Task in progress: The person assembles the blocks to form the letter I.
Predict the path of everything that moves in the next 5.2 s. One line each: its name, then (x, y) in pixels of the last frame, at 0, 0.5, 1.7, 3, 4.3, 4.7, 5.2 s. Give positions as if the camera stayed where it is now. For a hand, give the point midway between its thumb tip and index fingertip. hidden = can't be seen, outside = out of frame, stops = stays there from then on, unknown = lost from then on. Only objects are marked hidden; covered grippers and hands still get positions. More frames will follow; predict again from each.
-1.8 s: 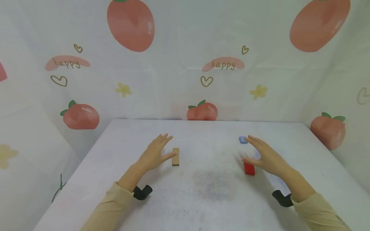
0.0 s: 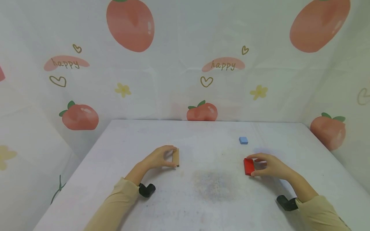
natural wood rectangular block: (176, 157) (176, 157) (176, 158) (181, 156) (197, 157) (201, 157) (206, 158)
left hand: (174, 158) (174, 160) (174, 159) (181, 157) (197, 158) (201, 158) (205, 158)

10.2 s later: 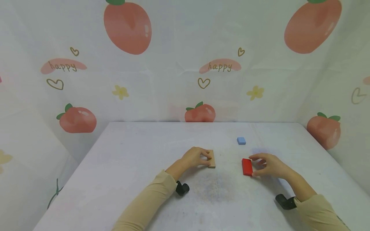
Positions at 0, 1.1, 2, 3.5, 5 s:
red rectangular block: (247, 167) (247, 167) (243, 165) (232, 166) (225, 169)
right hand: (250, 169) (249, 170) (244, 167) (234, 167) (226, 171)

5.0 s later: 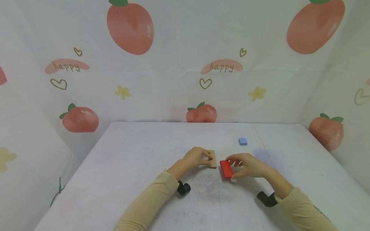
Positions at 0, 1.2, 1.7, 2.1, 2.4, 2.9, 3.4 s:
red rectangular block: (227, 169) (224, 172) (223, 172) (223, 173) (223, 173) (222, 174) (220, 175)

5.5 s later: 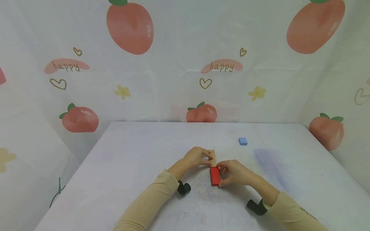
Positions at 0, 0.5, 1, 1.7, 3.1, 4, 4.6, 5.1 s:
left hand: (211, 163) (211, 163) (211, 163) (211, 163) (212, 163) (213, 165) (213, 167) (213, 173)
right hand: (216, 178) (216, 178) (215, 178) (217, 178) (217, 178) (217, 177) (219, 174) (231, 160)

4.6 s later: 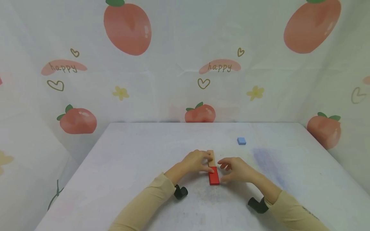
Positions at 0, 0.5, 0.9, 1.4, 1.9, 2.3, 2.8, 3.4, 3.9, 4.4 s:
right hand: (218, 174) (230, 160) (236, 153) (240, 148) (246, 143) (246, 141) (244, 141) stops

